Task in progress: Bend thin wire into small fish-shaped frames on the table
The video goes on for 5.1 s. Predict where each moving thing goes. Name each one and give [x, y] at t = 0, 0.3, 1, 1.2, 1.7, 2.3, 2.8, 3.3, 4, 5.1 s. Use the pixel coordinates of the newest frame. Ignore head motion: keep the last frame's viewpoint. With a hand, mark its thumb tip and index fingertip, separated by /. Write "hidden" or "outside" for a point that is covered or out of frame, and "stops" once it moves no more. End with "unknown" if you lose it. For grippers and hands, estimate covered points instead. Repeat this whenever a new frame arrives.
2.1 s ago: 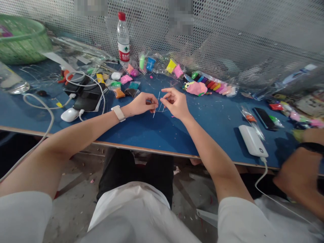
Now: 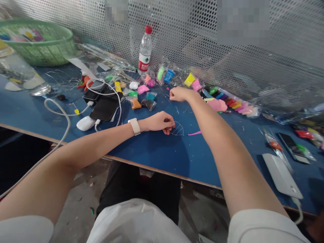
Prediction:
fish-shaped wire frame: [177, 130] [177, 129] [177, 129] [177, 129] [177, 129] [179, 120] [180, 119] [177, 119] [176, 119] [180, 117]
thin wire strand: hidden hidden [174, 89] [174, 86] [182, 106] [179, 107] [185, 108] [177, 115] [175, 117] hidden
left hand: [177, 126]/[172, 130] [176, 125]/[172, 130] [179, 126]/[172, 130] [178, 126]/[172, 129] [178, 126]/[171, 129] [175, 117]/[175, 121] [179, 118]/[176, 122] [178, 116]/[173, 121] [174, 120]/[172, 123] [175, 117]/[178, 118]
right hand: [171, 100]/[172, 101] [173, 95]/[169, 93] [174, 88]/[172, 89] [174, 81]/[170, 82] [179, 106]/[181, 105] [187, 103]/[175, 107] [188, 107]/[178, 106] [181, 112]/[173, 114] [175, 115]/[173, 114] [188, 108]/[184, 113]

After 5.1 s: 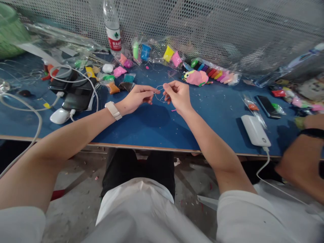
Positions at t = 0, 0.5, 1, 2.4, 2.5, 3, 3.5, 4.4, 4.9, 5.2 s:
left hand: [155, 94]/[158, 95] [157, 101]/[159, 99] [161, 105]/[157, 104] [159, 100]/[156, 102] [158, 98]/[155, 100] [162, 97]/[154, 100] [160, 98]/[154, 100] [157, 100]/[154, 100] stops
right hand: [164, 82]/[164, 89] [163, 82]/[165, 90] [159, 85]/[162, 92] [158, 84]/[158, 90] [156, 87]/[158, 89] [155, 88]/[159, 87] [158, 86]/[159, 88] [157, 93]/[153, 85] stops

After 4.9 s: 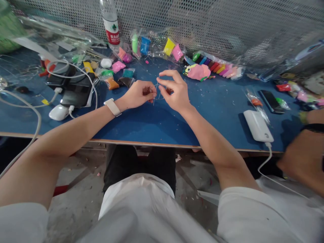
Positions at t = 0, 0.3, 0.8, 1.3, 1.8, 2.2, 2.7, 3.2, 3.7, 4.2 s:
left hand: [157, 96]/[154, 96] [157, 96]/[153, 97] [156, 95]/[154, 96] [158, 96]/[153, 96] [158, 99]/[153, 99] [155, 98]/[155, 99] [160, 97]/[154, 98] [163, 95]/[154, 97] [163, 87]/[155, 93] [162, 89]/[154, 90]
right hand: [159, 86]/[153, 81] [158, 86]/[154, 82] [154, 86]/[155, 80] [152, 95]/[154, 83] [154, 98]/[155, 91] [156, 83]/[158, 91] [157, 88]/[157, 83] [158, 86]/[155, 83] stops

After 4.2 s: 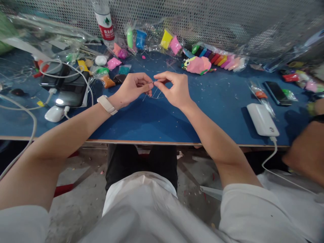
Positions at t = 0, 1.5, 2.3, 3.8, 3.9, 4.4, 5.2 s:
right hand: [152, 82]/[151, 79] [154, 81]/[157, 79] [153, 81]/[154, 79] [152, 85]/[151, 80] [151, 84]/[151, 80] [148, 84]/[154, 86] [148, 84]/[153, 90]

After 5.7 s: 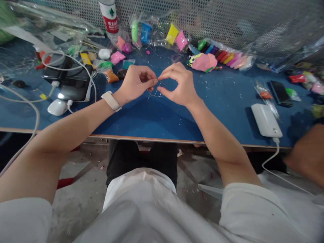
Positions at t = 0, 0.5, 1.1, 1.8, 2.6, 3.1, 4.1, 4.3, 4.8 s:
left hand: [164, 80]/[155, 82] [163, 84]/[155, 84] [161, 80]/[155, 81] [157, 80]/[155, 82] [161, 80]/[156, 81] [156, 83]/[156, 84] [162, 80]/[155, 82] stops
right hand: [153, 91]/[157, 83] [154, 83]/[157, 84] [154, 80]/[158, 74] [152, 79]/[155, 81] [155, 75]/[159, 80] [154, 77]/[158, 85] [154, 84]/[156, 84] [154, 78]/[158, 84] [154, 78]/[158, 76]

